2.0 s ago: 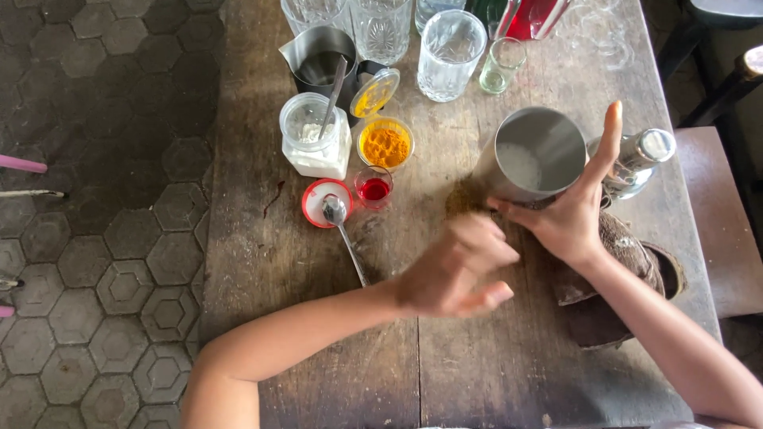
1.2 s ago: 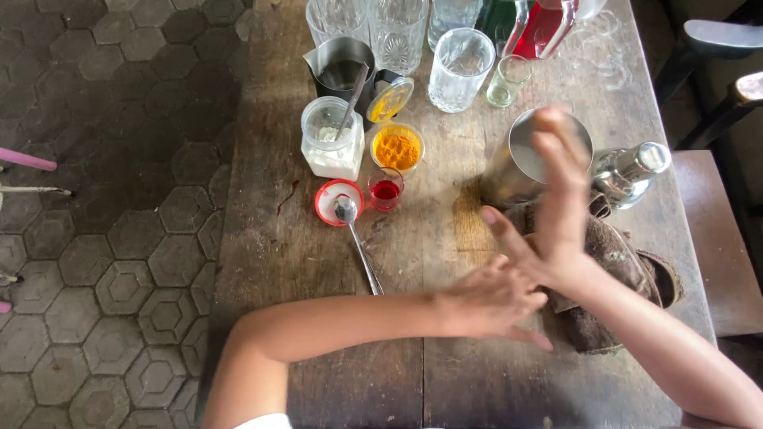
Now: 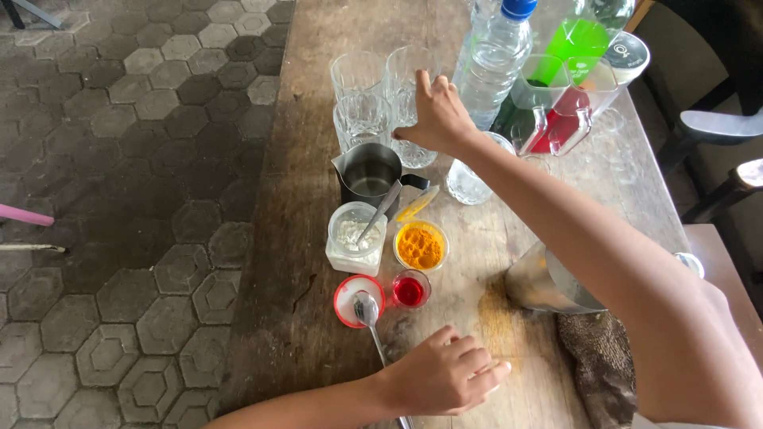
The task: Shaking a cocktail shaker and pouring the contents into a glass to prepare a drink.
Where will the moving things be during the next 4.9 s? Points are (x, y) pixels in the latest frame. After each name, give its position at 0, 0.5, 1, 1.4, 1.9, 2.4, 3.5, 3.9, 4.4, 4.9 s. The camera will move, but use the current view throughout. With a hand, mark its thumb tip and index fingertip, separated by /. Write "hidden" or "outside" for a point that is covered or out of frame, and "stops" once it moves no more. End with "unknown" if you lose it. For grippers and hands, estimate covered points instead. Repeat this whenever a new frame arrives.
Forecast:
steel cocktail shaker cup: (551, 280) (551, 280) (551, 280) (551, 280) (551, 280) (551, 280) (573, 267) (577, 264) (613, 288) (603, 299)
clear faceted drinking glass: (412, 133) (421, 147) (424, 166) (436, 185) (461, 225) (473, 272) (503, 349) (507, 347) (503, 350) (505, 354)
left hand: (489, 386)/(505, 364) (489, 394)/(508, 371) (482, 358)/(500, 345) (481, 351)/(498, 332) (486, 355)/(498, 338) (491, 382)/(486, 387) (513, 373)/(458, 295) (520, 374)/(465, 304) (514, 389)/(466, 307) (516, 393)/(469, 310)
right hand: (392, 141)/(417, 82) (404, 166)/(413, 99) (415, 183)/(410, 119) (438, 211)/(419, 141) (460, 249)/(446, 174) (477, 306)/(460, 219) (538, 311)/(605, 251) (529, 293)/(614, 253) (559, 320)/(638, 287) (558, 322)/(668, 288)

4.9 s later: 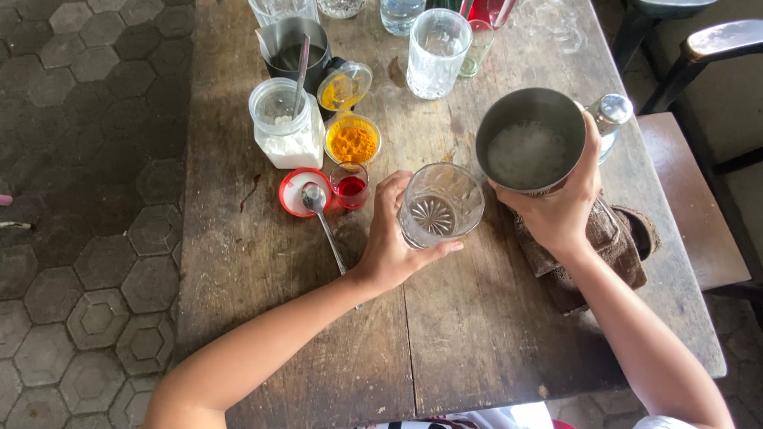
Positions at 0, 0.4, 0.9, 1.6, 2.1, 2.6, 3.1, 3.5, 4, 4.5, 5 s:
steel cocktail shaker cup: (532, 143) (514, 151) (508, 163) (516, 167) (517, 169) (520, 168) (518, 167) (521, 168) (524, 169) (524, 170) (523, 151)
left hand: (458, 248)/(408, 178) (452, 251)/(408, 178) (451, 250)/(407, 181) (448, 248)/(405, 180) (447, 249)/(407, 181) (446, 249)/(407, 181) (447, 251)/(408, 181) (449, 249)/(402, 170) (453, 253)/(395, 165) stops
right hand: (496, 181)/(587, 112) (484, 178)/(569, 115) (483, 168)/(556, 122) (494, 166)/(550, 135) (522, 159)/(549, 142) (514, 166)/(546, 145) (539, 155)/(541, 150) (533, 152)/(538, 152) (522, 149)/(530, 155) (510, 148)/(512, 170) (487, 129)/(495, 171)

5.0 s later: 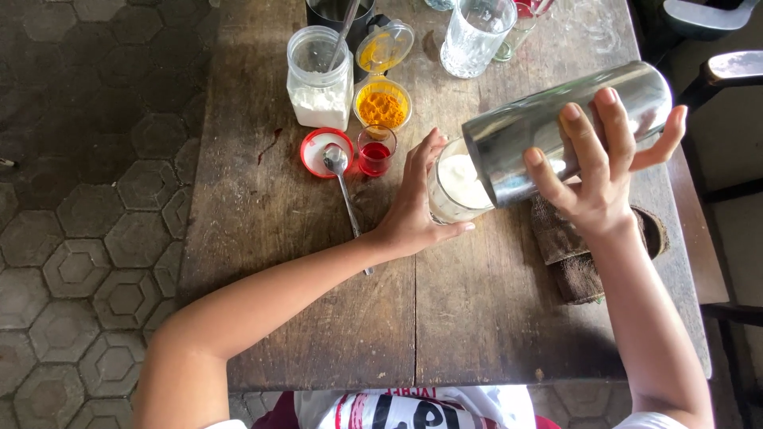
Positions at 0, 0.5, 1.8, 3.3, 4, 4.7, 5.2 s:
steel cocktail shaker cup: (563, 133) (549, 125) (539, 126) (529, 126) (521, 126) stops
clear faceted drinking glass: (460, 182) (458, 186) (455, 192) (453, 199) (449, 205) stops
right hand: (525, 109)/(538, 146) (513, 127)/(515, 155) (495, 149)/(496, 146) (474, 138)/(478, 152) (468, 161)/(451, 165) stops

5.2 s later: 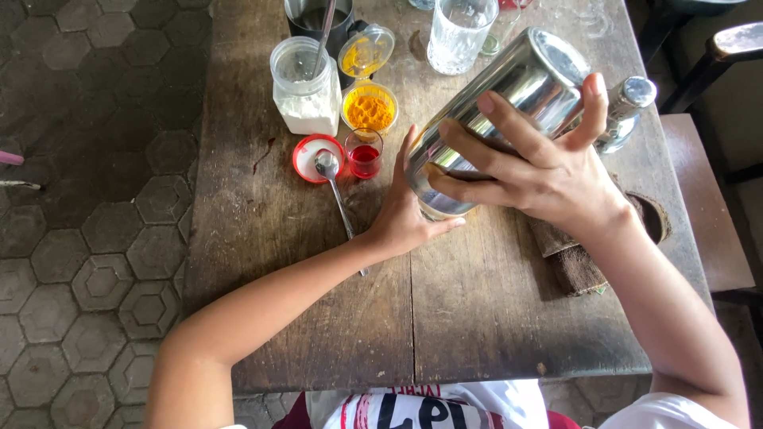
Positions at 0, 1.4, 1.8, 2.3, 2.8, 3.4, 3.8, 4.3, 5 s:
steel cocktail shaker cup: (501, 122) (514, 128) (520, 125) (543, 91) (561, 94) stops
domed steel shaker lid: (622, 113) (622, 113) (622, 113) (622, 113) (622, 113) (622, 113) (622, 113) (622, 113) (606, 117)
clear faceted drinking glass: (441, 205) (451, 185) (457, 178) stops
brown folded cloth: (582, 241) (582, 241) (582, 241) (582, 241) (582, 241) (577, 220) (612, 140) (648, 178) (583, 240)
left hand: (466, 223)/(412, 130) (467, 224)/(413, 129) (467, 223)/(413, 130) (468, 224)/(415, 130) (470, 231)/(419, 128) (473, 148)/(449, 65) (574, 16)/outside (571, 24)/outside (575, 29)/outside
right hand: (451, 157)/(429, 160) (492, 140)/(498, 100) (503, 156)/(549, 71) (507, 148)/(527, 78) (522, 162)/(559, 99) (542, 210)/(560, 162) (523, 135)/(576, 128) (587, 168)/(608, 119) (602, 106)/(645, 70)

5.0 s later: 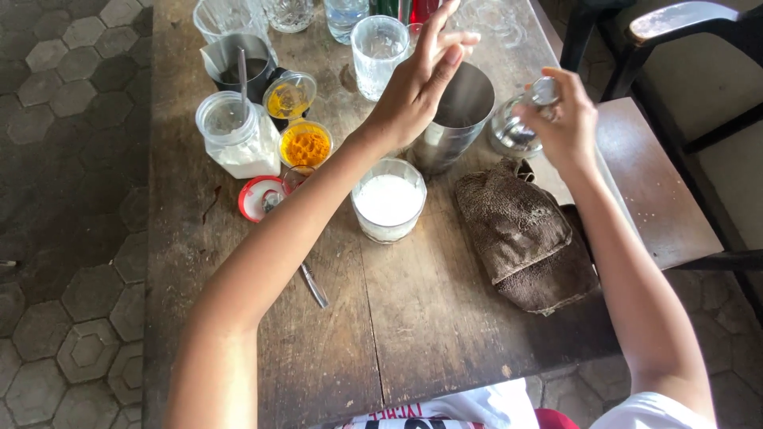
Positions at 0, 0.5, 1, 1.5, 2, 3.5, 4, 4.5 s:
steel cocktail shaker cup: (453, 117) (453, 117) (453, 117) (453, 117) (448, 123) outside (480, 13) (480, 13)
domed steel shaker lid: (525, 118) (497, 47) (451, 65) (455, 63) (465, 61) outside hidden hidden
brown folded cloth: (525, 236) (525, 236) (525, 236) (525, 236) (525, 236) (525, 236) (515, 230) (466, 161)
left hand: (453, 51)/outside (405, 60)/(403, 16) (417, 92)/(406, 48) (414, 89)/(402, 46) (360, 213)/(345, 129) (393, 252)/(350, 157) (383, 234)/(341, 142) (380, 231)/(342, 150)
right hand: (519, 108)/(548, 71) (518, 3)/outside (436, 42)/(468, 6) (463, 113)/outside (443, 149)/(509, 35) (469, 10)/outside (475, 248)/(472, 185) (438, 162)/(429, 128)

